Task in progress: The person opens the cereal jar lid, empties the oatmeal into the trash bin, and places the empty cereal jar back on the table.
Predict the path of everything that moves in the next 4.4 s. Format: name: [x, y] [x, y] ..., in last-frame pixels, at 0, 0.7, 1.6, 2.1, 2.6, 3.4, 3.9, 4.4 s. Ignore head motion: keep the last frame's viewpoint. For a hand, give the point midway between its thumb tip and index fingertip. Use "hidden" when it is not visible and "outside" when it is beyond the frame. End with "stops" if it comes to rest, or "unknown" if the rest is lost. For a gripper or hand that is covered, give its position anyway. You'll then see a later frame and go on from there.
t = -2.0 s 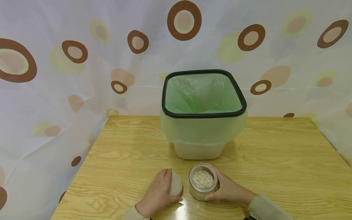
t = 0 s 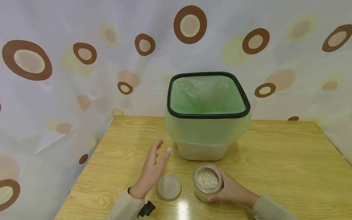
clear glass cereal jar: [208, 183] [222, 184] [244, 176] [251, 173] [262, 162] [278, 136] [278, 123] [274, 108]
left hand: [170, 142] [168, 115] [175, 97] [176, 98] [178, 101] stops
right hand: [210, 177] [222, 177] [243, 169] [250, 165] [261, 154] [273, 130] [272, 117] [270, 105]

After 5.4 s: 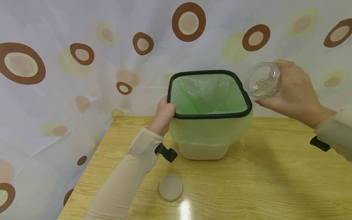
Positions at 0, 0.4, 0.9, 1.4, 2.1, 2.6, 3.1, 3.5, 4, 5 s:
clear glass cereal jar: [266, 82] [260, 80] [258, 79] [256, 78] stops
right hand: [264, 85] [260, 84] [257, 82] [256, 80] [252, 80] [254, 79] [252, 78] stops

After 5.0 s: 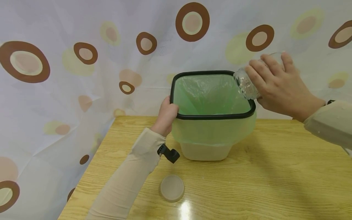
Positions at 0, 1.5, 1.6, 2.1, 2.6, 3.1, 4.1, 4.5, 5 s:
right hand: [255, 78] [252, 77] [252, 77] [251, 77] [251, 77] [248, 78] [245, 77] stops

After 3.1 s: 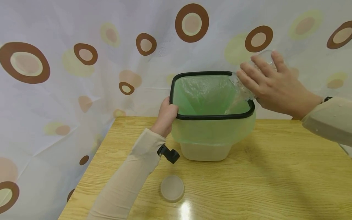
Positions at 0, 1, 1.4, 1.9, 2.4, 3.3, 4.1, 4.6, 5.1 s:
right hand: [247, 78] [244, 78] [243, 78] [242, 78] [241, 79] [242, 81] [239, 84] stops

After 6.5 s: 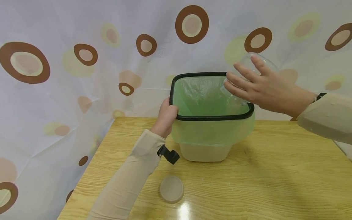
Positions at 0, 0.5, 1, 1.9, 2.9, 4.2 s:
clear glass cereal jar: [250, 79] [250, 79] [250, 78] [248, 78] [245, 80] [239, 80]
right hand: [241, 87] [242, 89] [242, 88] [241, 86] [240, 90] [234, 91]

